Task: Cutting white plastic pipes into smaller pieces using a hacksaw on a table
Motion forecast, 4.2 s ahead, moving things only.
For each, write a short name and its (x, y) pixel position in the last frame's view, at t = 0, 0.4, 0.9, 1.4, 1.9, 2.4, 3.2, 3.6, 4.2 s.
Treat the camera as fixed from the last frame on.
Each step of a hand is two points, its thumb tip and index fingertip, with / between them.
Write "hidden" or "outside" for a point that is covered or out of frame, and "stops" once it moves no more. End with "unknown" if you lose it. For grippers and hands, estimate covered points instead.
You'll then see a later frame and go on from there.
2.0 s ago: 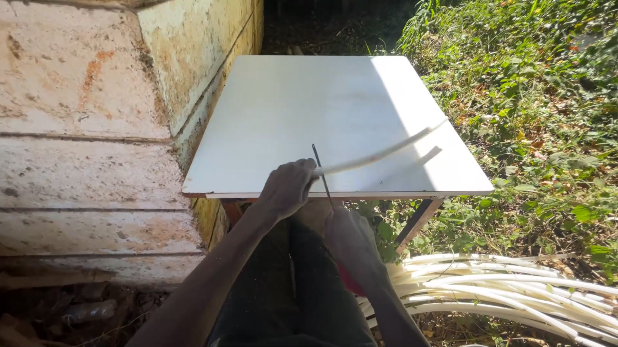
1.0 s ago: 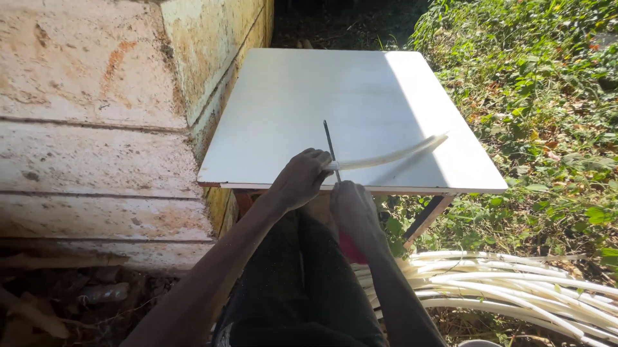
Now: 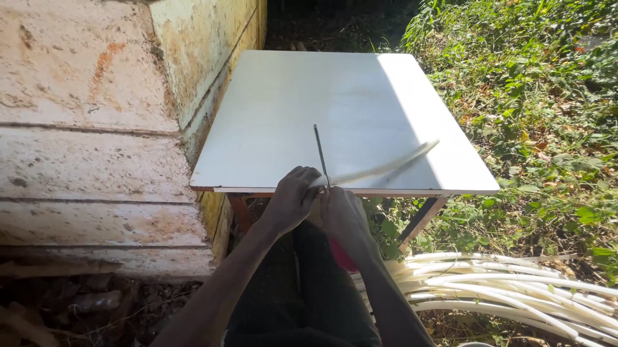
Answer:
hacksaw with red handle: (328, 183) (338, 201) (346, 193) (344, 187) (330, 195) (334, 194) (326, 194) stops
long white plastic pipe: (379, 170) (364, 160) (371, 162) (364, 143) (370, 116) (383, 154) (379, 171) stops
short white pipe piece: (319, 181) (299, 173) (310, 189) (319, 191) (314, 198) (314, 171) (308, 168) stops
left hand: (322, 182)/(321, 182) (301, 173)/(304, 179) (317, 191)/(323, 182) (307, 189)/(319, 180) (323, 207)/(318, 186) (311, 180)/(314, 164) (313, 175)/(309, 169) (314, 174)/(313, 167) (313, 176)/(313, 174)
right hand: (325, 196)/(328, 211) (336, 209)/(337, 228) (341, 179)/(333, 192) (332, 183)/(329, 198) (319, 195)/(320, 213) (331, 193)/(334, 214) (325, 199)/(330, 207) stops

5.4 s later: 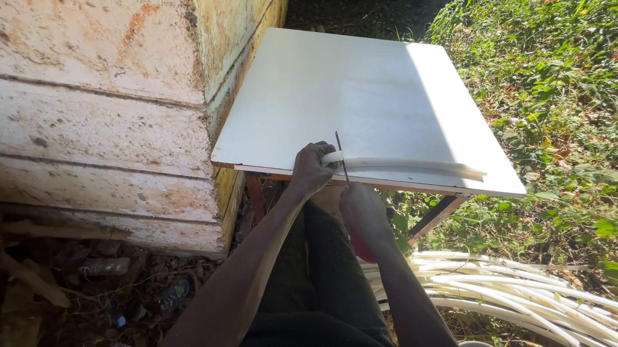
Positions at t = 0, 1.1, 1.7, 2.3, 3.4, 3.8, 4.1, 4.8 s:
hacksaw with red handle: (348, 183) (352, 187) (352, 182) (347, 163) (355, 178) (356, 180) (351, 169) (349, 175)
right hand: (345, 197)/(352, 203) (350, 194)/(354, 205) (350, 191)/(355, 201) (355, 185)/(359, 205) (353, 196)/(361, 204) (357, 201)/(364, 208) (352, 191)/(359, 200) (347, 198)/(356, 200)

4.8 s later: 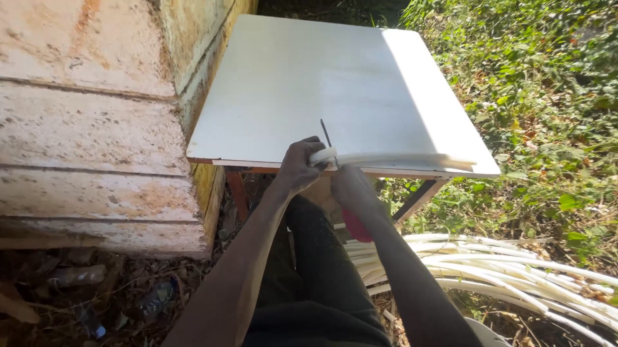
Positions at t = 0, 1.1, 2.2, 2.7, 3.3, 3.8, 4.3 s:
hacksaw with red handle: (336, 164) (342, 181) (335, 169) (334, 176) (337, 178) (326, 169) (329, 172)
long white plastic pipe: (398, 158) (392, 149) (384, 145) (389, 154) (390, 148) (387, 156) (389, 150)
short white pipe piece: (323, 155) (323, 156) (317, 156) (313, 146) (317, 148) (312, 156) (314, 149)
left hand: (330, 161)/(332, 158) (326, 167)/(328, 158) (322, 166)/(323, 160) (321, 161)/(322, 155) stops
right hand: (335, 187)/(344, 188) (346, 189)/(347, 206) (335, 180)/(338, 196) (334, 187)/(341, 204) (333, 186)/(337, 205) (329, 177)/(331, 191) (330, 177)/(328, 192)

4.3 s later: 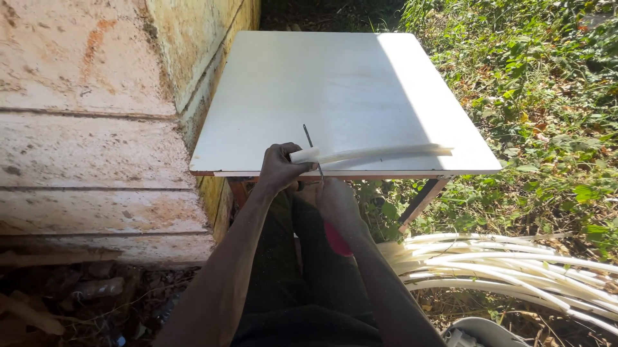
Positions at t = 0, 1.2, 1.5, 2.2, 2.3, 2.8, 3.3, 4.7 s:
hacksaw with red handle: (322, 176) (337, 182) (333, 175) (333, 176) (324, 172) (332, 184) (318, 179) (315, 188)
long white plastic pipe: (377, 152) (382, 100) (393, 105) (368, 101) (390, 122) (359, 108) (363, 129) (370, 120)
short white pipe piece: (304, 155) (307, 157) (313, 157) (309, 157) (316, 170) (298, 155) (302, 168) (294, 183)
left hand: (311, 166)/(308, 159) (316, 170)/(315, 174) (318, 172)/(321, 170) (318, 174)/(318, 177) (324, 177)/(319, 178) (312, 170)/(309, 175) (316, 180)/(310, 188) (311, 191)/(310, 198)
right hand: (322, 182)/(322, 196) (344, 195)/(350, 197) (345, 194)/(349, 198) (338, 193)/(344, 193) (337, 188)/(340, 186) (334, 192)/(339, 203) (325, 195)/(328, 197) (323, 204)/(326, 199)

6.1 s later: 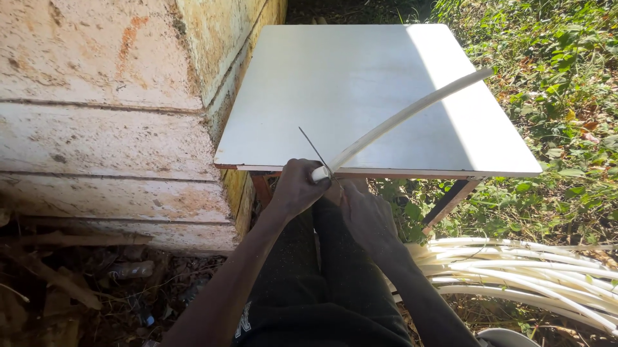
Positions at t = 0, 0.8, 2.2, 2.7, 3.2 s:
hacksaw with red handle: (334, 178) (365, 182) (339, 186) (375, 167) (344, 155)
long white plastic pipe: (398, 118) (383, 112) (374, 146) (362, 137) (381, 156)
short white pipe piece: (320, 173) (310, 175) (318, 177) (313, 176) (293, 165)
left hand: (329, 180)/(327, 180) (326, 180)/(322, 191) (337, 181)/(330, 193) (332, 182)/(330, 184) (326, 162)/(326, 144)
right hand: (344, 201)/(345, 195) (365, 193)/(366, 204) (347, 204)/(347, 195) (366, 178)/(362, 162) (339, 165)/(332, 155)

